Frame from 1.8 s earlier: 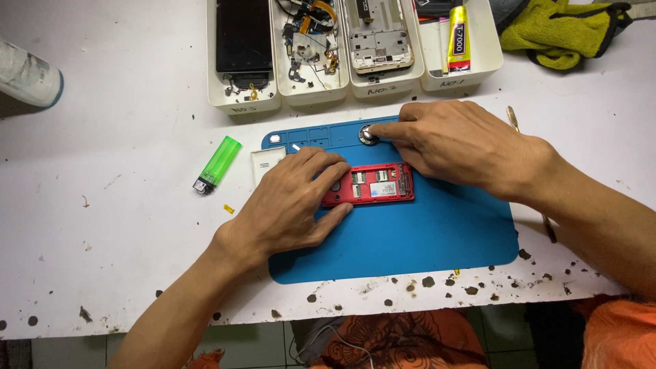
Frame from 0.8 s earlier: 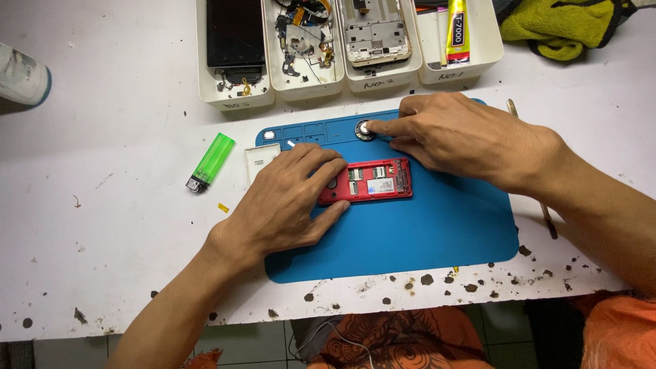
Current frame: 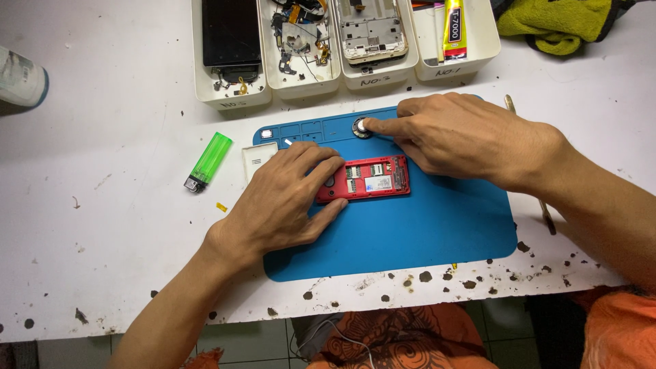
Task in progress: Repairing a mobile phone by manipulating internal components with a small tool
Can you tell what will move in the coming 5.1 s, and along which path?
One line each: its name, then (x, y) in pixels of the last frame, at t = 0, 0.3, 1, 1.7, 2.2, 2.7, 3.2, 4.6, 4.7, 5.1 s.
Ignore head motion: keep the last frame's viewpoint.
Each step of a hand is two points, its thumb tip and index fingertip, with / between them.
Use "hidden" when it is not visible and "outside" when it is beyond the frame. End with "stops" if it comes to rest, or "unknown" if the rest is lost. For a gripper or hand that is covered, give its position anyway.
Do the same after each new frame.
small precision screwdriver: hidden hidden hidden (398, 162) (400, 151) (404, 165) (401, 177) stops
left hand: (347, 202)/(342, 161) (347, 202)/(342, 161) (348, 204)/(342, 162) (342, 203)/(340, 163) (344, 202)/(342, 161) (335, 189)/(340, 151) (337, 187)/(332, 164) (360, 238)/(366, 161) (360, 238)/(365, 161) (364, 245)/(363, 159)
right hand: (396, 144)/(366, 118) (410, 139)/(365, 120) (409, 139)/(406, 131) (409, 153)/(397, 157) (424, 132)/(402, 141) (420, 151)/(400, 160) (413, 159)/(394, 173) (416, 159)/(401, 171) stops

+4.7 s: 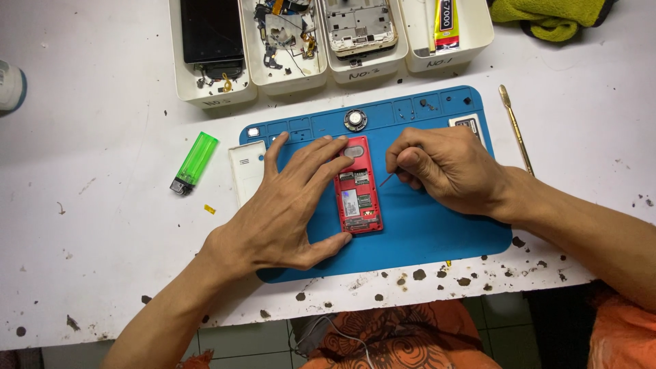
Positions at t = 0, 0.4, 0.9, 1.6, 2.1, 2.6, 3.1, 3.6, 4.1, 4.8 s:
small precision screwdriver: (394, 173) (390, 171) (389, 163) (393, 157) (392, 159) (389, 166) (391, 167) (391, 164) (392, 163) (400, 151)
left hand: (350, 239)/(353, 160) (354, 246)/(351, 158) (331, 203)/(349, 155) (342, 211)/(326, 163) (349, 207)/(320, 162) (348, 207)/(323, 161) (337, 199)/(322, 151) (298, 148)/(293, 148) (300, 150)/(294, 152) (304, 151)/(303, 148)
right hand: (404, 159)/(390, 168) (401, 158)/(388, 165) (400, 142)/(386, 162) (406, 137)/(391, 154) (410, 137)/(392, 155) (419, 142)/(391, 161) (415, 144)/(393, 163) (415, 145)/(394, 158) (416, 144)/(397, 157) (412, 144)/(388, 152)

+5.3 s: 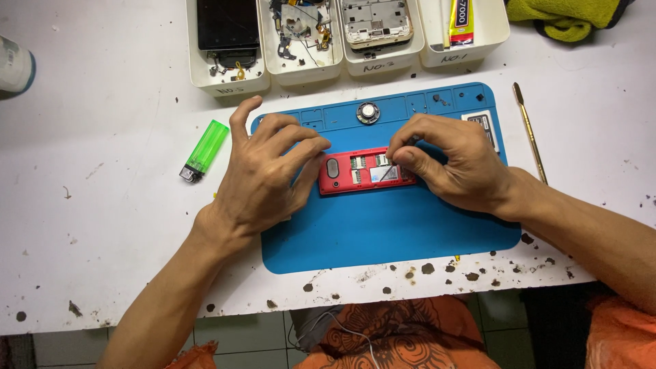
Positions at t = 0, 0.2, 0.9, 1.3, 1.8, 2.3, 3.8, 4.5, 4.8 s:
small precision screwdriver: (394, 164) (393, 167) (392, 165) (391, 166) (390, 167) (384, 168) (375, 176) (376, 175) (384, 173)
left hand: (325, 154)/(325, 146) (335, 165)/(328, 153) (340, 196)/(340, 160) stops
right hand: (400, 159)/(393, 156) (390, 165)/(388, 161) (386, 171)/(384, 164) (387, 174)/(382, 165) (385, 174)/(381, 165) (375, 186)/(372, 160) (378, 188)/(365, 165) (381, 185)/(360, 164) (380, 186)/(365, 156)

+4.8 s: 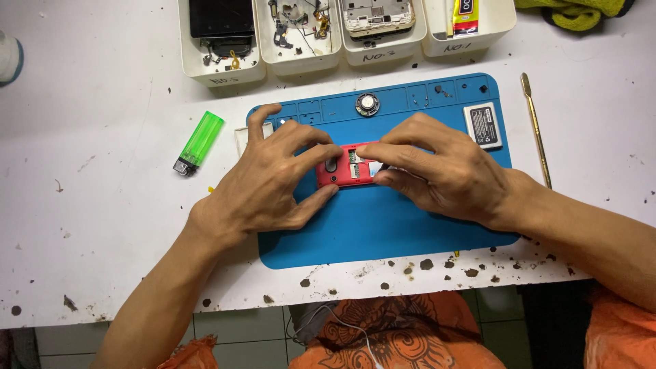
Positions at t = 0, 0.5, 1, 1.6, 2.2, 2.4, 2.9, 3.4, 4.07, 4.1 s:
right hand: (379, 180)/(363, 149) (379, 175)/(364, 146) (377, 180)/(362, 150) (375, 180)/(359, 154) (375, 177)/(365, 157) (375, 178)/(365, 159) stops

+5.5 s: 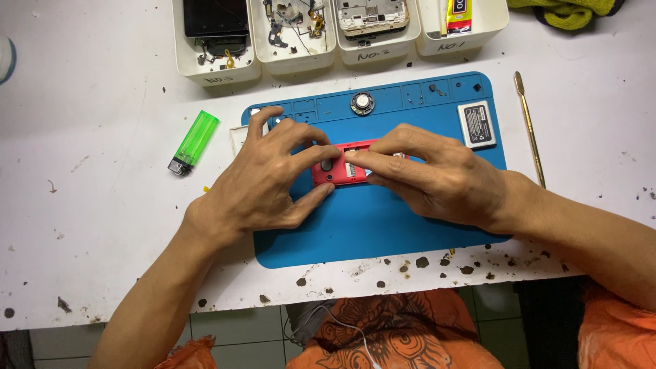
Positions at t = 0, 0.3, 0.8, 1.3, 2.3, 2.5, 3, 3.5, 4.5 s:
right hand: (373, 179)/(352, 157) (374, 179)/(351, 158) (378, 185)/(366, 163) (373, 184)/(369, 167) (376, 183)/(368, 169) (377, 183)/(369, 169) (379, 181)/(366, 165) stops

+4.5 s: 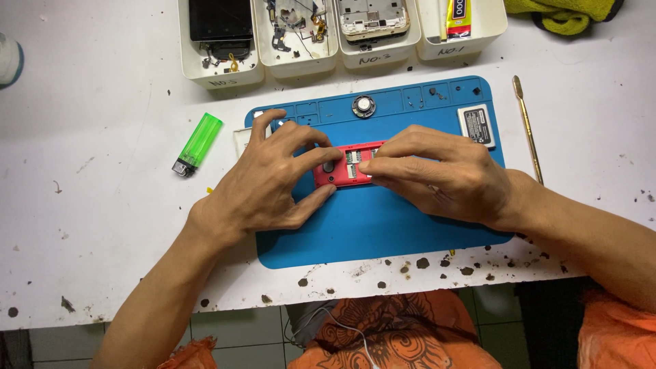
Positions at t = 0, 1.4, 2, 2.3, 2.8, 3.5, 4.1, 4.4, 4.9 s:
right hand: (375, 180)/(365, 167) (381, 190)/(377, 173) (378, 187)/(374, 170) (379, 189)/(375, 170) (379, 195)/(375, 170) (379, 188)/(375, 171) stops

